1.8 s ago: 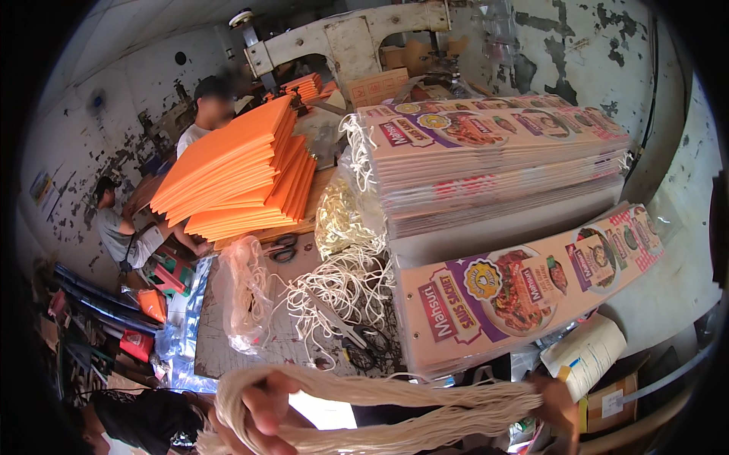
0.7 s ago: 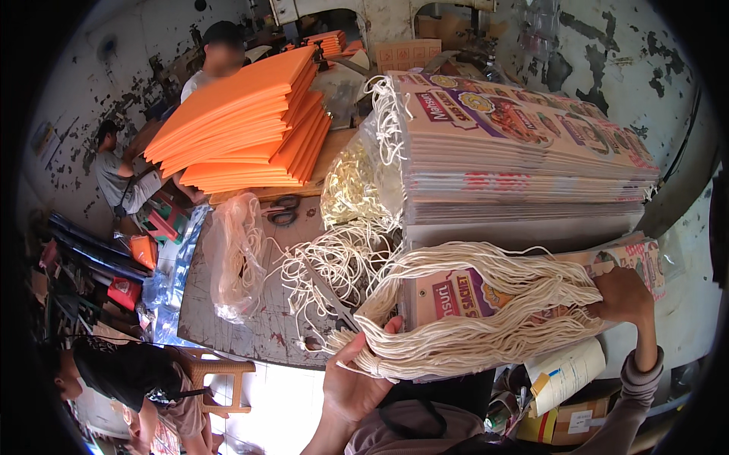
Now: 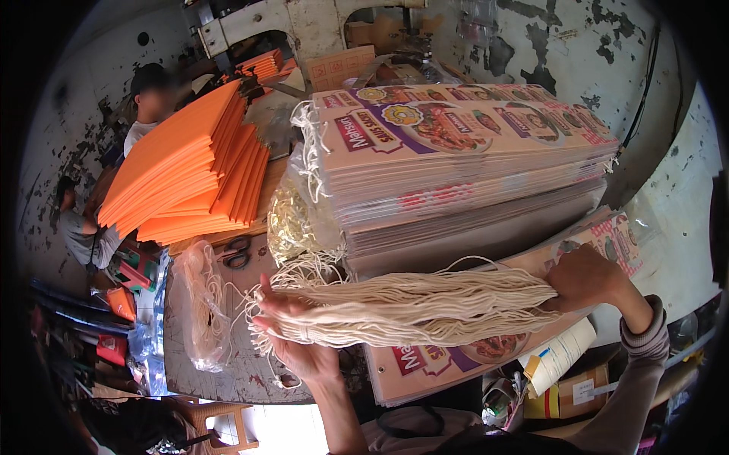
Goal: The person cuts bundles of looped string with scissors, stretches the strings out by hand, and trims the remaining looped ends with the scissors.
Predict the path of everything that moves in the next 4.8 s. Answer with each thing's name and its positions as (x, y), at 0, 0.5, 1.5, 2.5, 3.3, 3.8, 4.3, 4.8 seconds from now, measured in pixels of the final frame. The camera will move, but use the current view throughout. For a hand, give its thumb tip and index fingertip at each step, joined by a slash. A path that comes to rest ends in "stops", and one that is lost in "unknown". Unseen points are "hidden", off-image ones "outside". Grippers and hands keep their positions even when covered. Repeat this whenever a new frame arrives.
bundle of long cream strings: (410, 309) (409, 324) (408, 324) (372, 354) (433, 331) (438, 330) (447, 326) (440, 314)
large black-handled scissors with yellow band: hidden hidden hidden hidden (503, 402) (452, 406) (452, 400) (421, 370)
left hand: (257, 322)/(264, 280) (286, 349)/(310, 331) (219, 334)/(220, 305) (218, 305)/(252, 286) (370, 376)/(397, 335) (377, 396)/(398, 369) (394, 407)/(413, 350) (387, 354)/(384, 340)
right hand: (547, 310)/(558, 288) (549, 308)/(559, 283) (549, 310)/(560, 285) (327, 367)/(322, 348) (514, 450)/(484, 407) outside/(448, 421) (468, 452)/(433, 412) (450, 437)/(421, 394)

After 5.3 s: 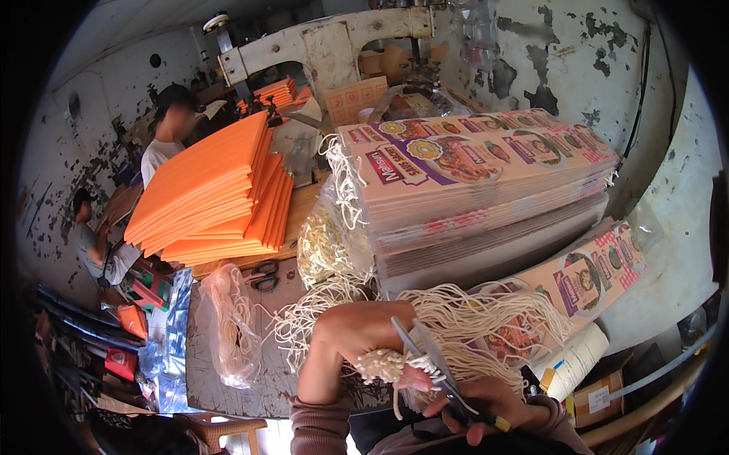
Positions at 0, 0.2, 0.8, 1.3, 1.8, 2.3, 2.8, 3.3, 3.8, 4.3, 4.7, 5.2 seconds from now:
bundle of long cream strings: (461, 330) (471, 331) (444, 402) (354, 440) (359, 406) (387, 413) (376, 406) (377, 411) (370, 392) (392, 415) (375, 406) (369, 391)
large black-handled scissors with yellow band: (442, 381) (465, 398) outside (463, 438) (447, 437) (437, 412) (426, 418) (433, 424) (440, 432) (435, 422) (426, 412) (436, 431)
left hand: (406, 403)/(416, 366) (444, 397)/(447, 362) outside (357, 452)/(366, 419) (368, 434)/(379, 413) (409, 415)/(428, 397) (391, 424)/(411, 404) (385, 428)/(409, 402) (362, 431)/(392, 399) (402, 433)/(424, 410) (375, 433)/(397, 410) (372, 410)/(397, 379)
right hand: (474, 454)/(437, 412) (498, 454)/(443, 419) outside outside/(447, 452) outside/(443, 440) (452, 452)/(418, 420) outside/(425, 428) outside/(419, 434) outside/(437, 436) outside/(415, 422) outside/(422, 427) outside/(435, 430)

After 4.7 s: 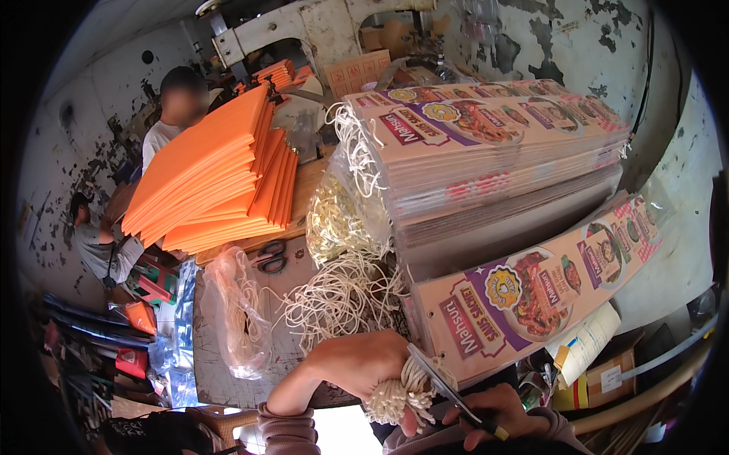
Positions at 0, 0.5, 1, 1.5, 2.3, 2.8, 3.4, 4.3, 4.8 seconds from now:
bundle of long cream strings: (401, 394) (395, 378) (416, 400) (430, 394) (400, 397) (407, 404) (388, 398) (403, 391) (397, 385)
large black-handled scissors with yellow band: (453, 396) (466, 416) (455, 404) (458, 401) (429, 405) (432, 407) (444, 423) (438, 396) (447, 396)
left hand: (402, 425)/(424, 396) (399, 400)/(425, 362) (421, 411)/(441, 383) (429, 416)/(434, 389) (394, 432)/(415, 411) (400, 427)/(428, 399) (378, 439)/(417, 395) (406, 411)/(438, 381) (383, 401)/(392, 382)
right hand: outside/(449, 412) outside/(463, 415) outside/(438, 418) outside/(447, 393) outside/(437, 413) outside/(431, 413) outside/(453, 429) (442, 442)/(435, 401) (445, 444)/(448, 424)

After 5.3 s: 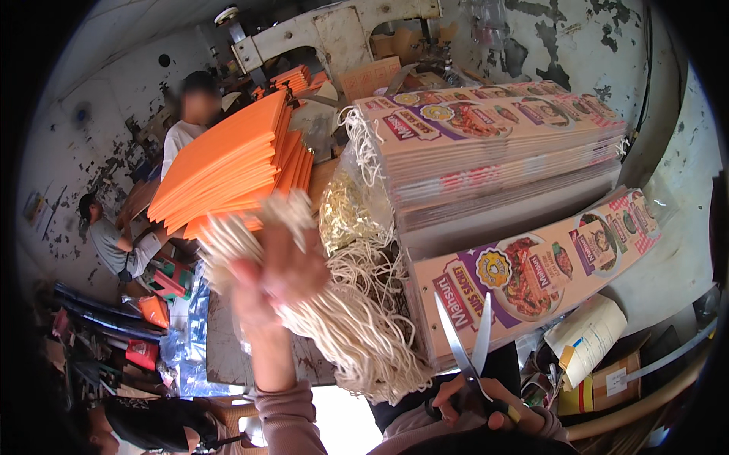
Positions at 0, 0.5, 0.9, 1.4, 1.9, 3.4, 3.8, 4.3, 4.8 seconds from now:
bundle of long cream strings: (325, 316) (261, 195) (295, 105) (359, 74) (399, 81) (351, 332) (351, 343) (388, 364) (386, 373)
large black-handled scissors with yellow band: (472, 374) (459, 379) (391, 373) (430, 318) hidden (544, 292) (492, 321) (429, 394) (413, 395)
right hand: (502, 420)/(437, 401) (509, 407)/(437, 414) (433, 411)/(354, 393) (493, 350)/(391, 345) unknown

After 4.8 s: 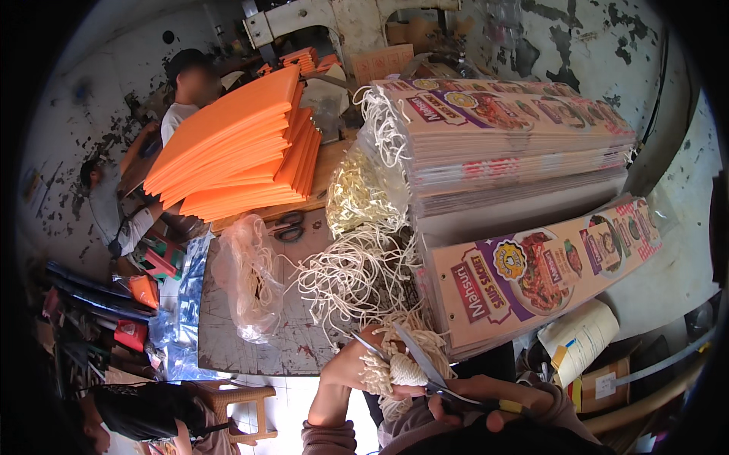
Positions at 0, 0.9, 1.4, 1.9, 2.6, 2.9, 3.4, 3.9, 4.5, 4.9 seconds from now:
bundle of long cream strings: (401, 362) (391, 344) (398, 341) (397, 347) (399, 357) (394, 357) (395, 356) (388, 335) (397, 364) (398, 359)
large black-handled scissors with yellow band: (435, 386) (433, 390) (440, 373) (428, 373) (427, 379) (422, 384) (422, 370) (419, 376) (424, 376) (421, 370)
left hand: (400, 390)/(393, 332) (390, 386)/(404, 345) (411, 370)/(427, 342) (396, 383)/(412, 356) (391, 386)/(409, 362) (392, 384)/(412, 358) (383, 372)/(393, 342) (384, 365)/(397, 342) (392, 365)/(405, 348) (378, 350)/(410, 334)
right hand: (486, 431)/(430, 411) (460, 439)/(437, 416) (453, 424)/(435, 401) (451, 421)/(426, 399) (436, 424)/(416, 402) (431, 433)/(416, 405) (443, 414)/(424, 401) (446, 421)/(423, 400) (440, 420)/(422, 405) (441, 417)/(423, 402)

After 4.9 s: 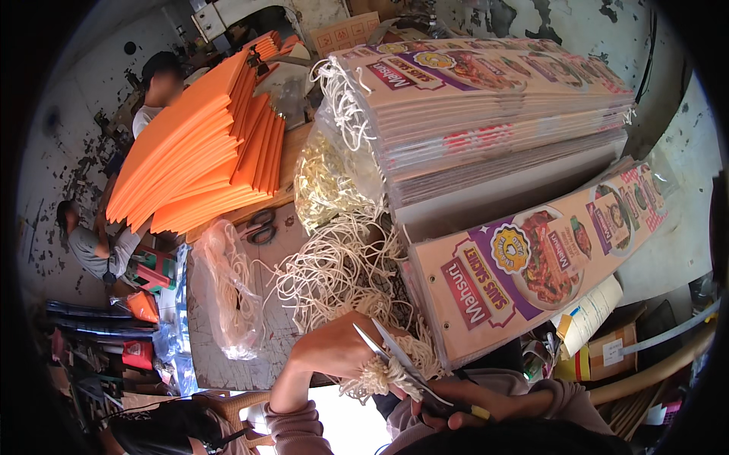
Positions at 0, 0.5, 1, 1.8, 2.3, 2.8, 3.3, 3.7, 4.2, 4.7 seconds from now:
bundle of long cream strings: (387, 366) (378, 353) (381, 360) (388, 365) (386, 357) (332, 363) (177, 358) (142, 269) (296, 281) (133, 276)
large black-handled scissors with yellow band: (412, 379) (411, 379) (411, 381) (413, 374) (402, 384) (412, 395) (399, 422) (396, 422) (397, 420) (390, 420)
left hand: (365, 358)/(398, 338) (371, 363)/(386, 347) (357, 354)/(394, 334) (365, 352)/(404, 337) (376, 353)/(405, 333) (302, 382)/(313, 342) unknown
right hand: (438, 428)/(419, 412) (443, 426)/(417, 409) (439, 431)/(416, 410) (431, 428)/(416, 399) (418, 436)/(417, 385) (427, 440)/(421, 393) (443, 438)/(429, 418) (436, 439)/(424, 416) (437, 428)/(420, 411) (428, 426)/(413, 411)

